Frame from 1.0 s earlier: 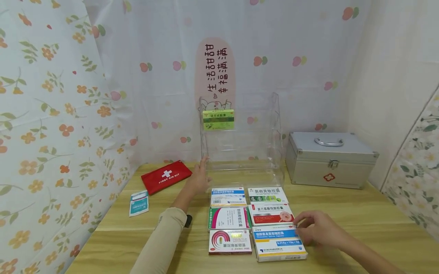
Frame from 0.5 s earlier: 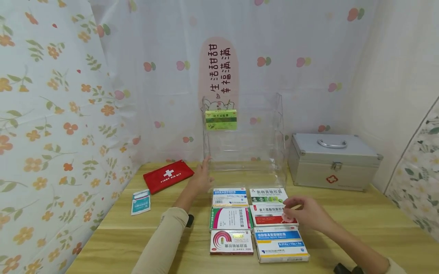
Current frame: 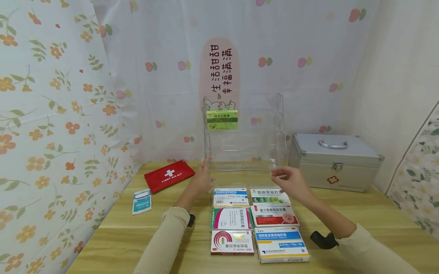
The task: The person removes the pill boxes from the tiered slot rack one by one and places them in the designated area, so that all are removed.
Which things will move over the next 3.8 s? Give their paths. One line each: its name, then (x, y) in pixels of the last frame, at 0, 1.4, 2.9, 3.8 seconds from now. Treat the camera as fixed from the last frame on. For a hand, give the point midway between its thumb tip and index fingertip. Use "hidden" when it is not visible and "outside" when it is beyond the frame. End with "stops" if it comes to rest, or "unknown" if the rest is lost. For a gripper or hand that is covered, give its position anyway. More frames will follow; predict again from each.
green pill box: (222, 119) (223, 121) (255, 120) (288, 165)
right hand: (275, 176) (233, 120) (272, 118) (307, 159)

